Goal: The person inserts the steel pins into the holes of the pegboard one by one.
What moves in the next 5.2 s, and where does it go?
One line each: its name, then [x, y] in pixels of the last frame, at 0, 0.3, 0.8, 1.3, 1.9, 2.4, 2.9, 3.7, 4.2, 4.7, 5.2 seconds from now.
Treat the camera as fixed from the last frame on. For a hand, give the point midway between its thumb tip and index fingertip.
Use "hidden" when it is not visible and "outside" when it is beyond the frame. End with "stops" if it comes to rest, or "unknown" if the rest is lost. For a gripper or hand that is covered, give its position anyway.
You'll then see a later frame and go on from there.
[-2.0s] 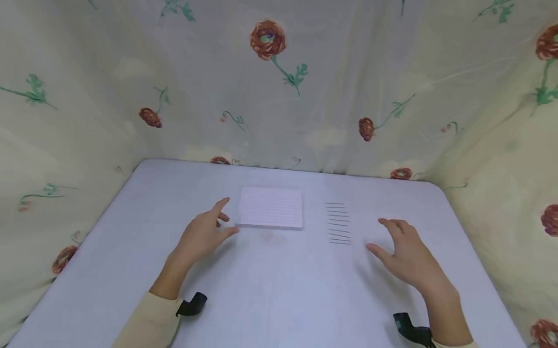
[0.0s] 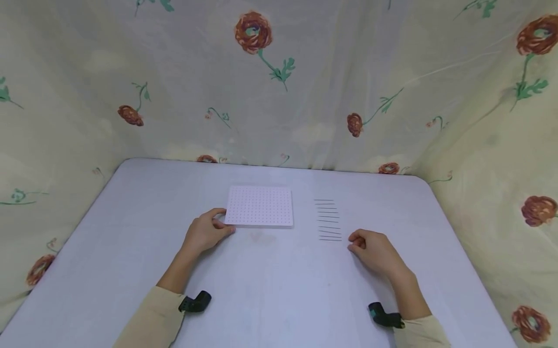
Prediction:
thin steel pin: [330, 240] [330, 240] [330, 239] [330, 239] [331, 234] [328, 223] [315, 219] [302, 202] [276, 200] [265, 201] [263, 202]
right hand: [351, 240] [345, 238] [342, 237] [340, 238] [344, 239] [334, 224] [324, 215] [313, 197] [288, 193] [274, 195] [272, 196]

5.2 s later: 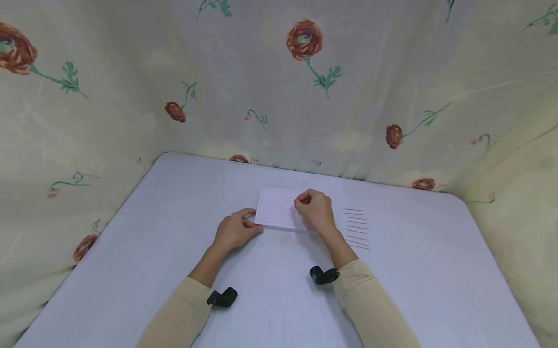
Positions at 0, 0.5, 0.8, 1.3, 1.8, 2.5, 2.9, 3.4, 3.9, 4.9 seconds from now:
right hand: [302, 201] [297, 199] [295, 199] [293, 201] [302, 199] [348, 205] [376, 225] [385, 247] [380, 252] [370, 247]

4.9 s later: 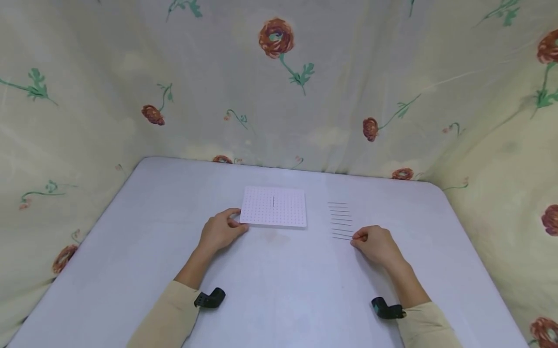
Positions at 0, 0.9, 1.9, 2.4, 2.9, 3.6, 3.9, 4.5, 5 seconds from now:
thin steel pin: [343, 239] [342, 239] [341, 224] [337, 220] [334, 216] [324, 214] [314, 208] [292, 204] [283, 202]
right hand: [354, 238] [353, 240] [350, 224] [344, 215] [343, 209] [329, 200] [320, 196] [299, 193] [292, 191]

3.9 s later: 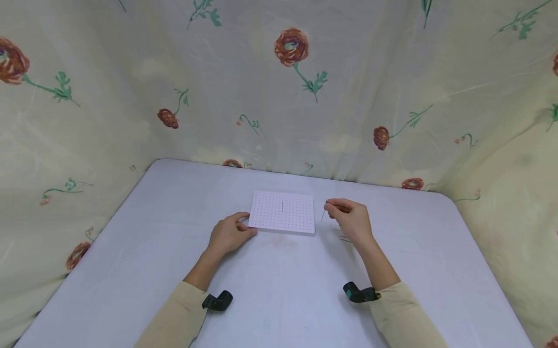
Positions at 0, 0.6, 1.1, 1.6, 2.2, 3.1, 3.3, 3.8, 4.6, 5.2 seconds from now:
thin steel pin: [323, 214] [301, 209] [292, 207] [288, 206] [286, 209] stops
right hand: [329, 202] [308, 199] [301, 197] [297, 198] [295, 201] [293, 202] [293, 202] [291, 204] [290, 207] [310, 203]

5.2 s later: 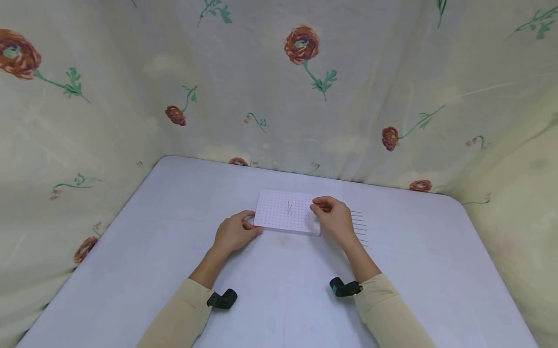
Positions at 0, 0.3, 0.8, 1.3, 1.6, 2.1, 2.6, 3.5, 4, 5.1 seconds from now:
right hand: [317, 203] [335, 204] [364, 216] [381, 239] [382, 246] [379, 248] [377, 247] [367, 244] [366, 245] [370, 241]

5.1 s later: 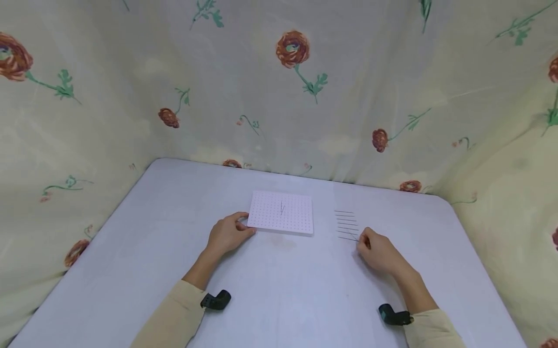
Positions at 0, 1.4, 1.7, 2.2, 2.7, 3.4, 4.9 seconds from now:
thin steel pin: [350, 235] [344, 222] [339, 223] [328, 220] [311, 216] [296, 211] [287, 209]
right hand: [361, 240] [352, 218] [347, 216] [334, 208] [318, 205] [304, 201] [294, 199]

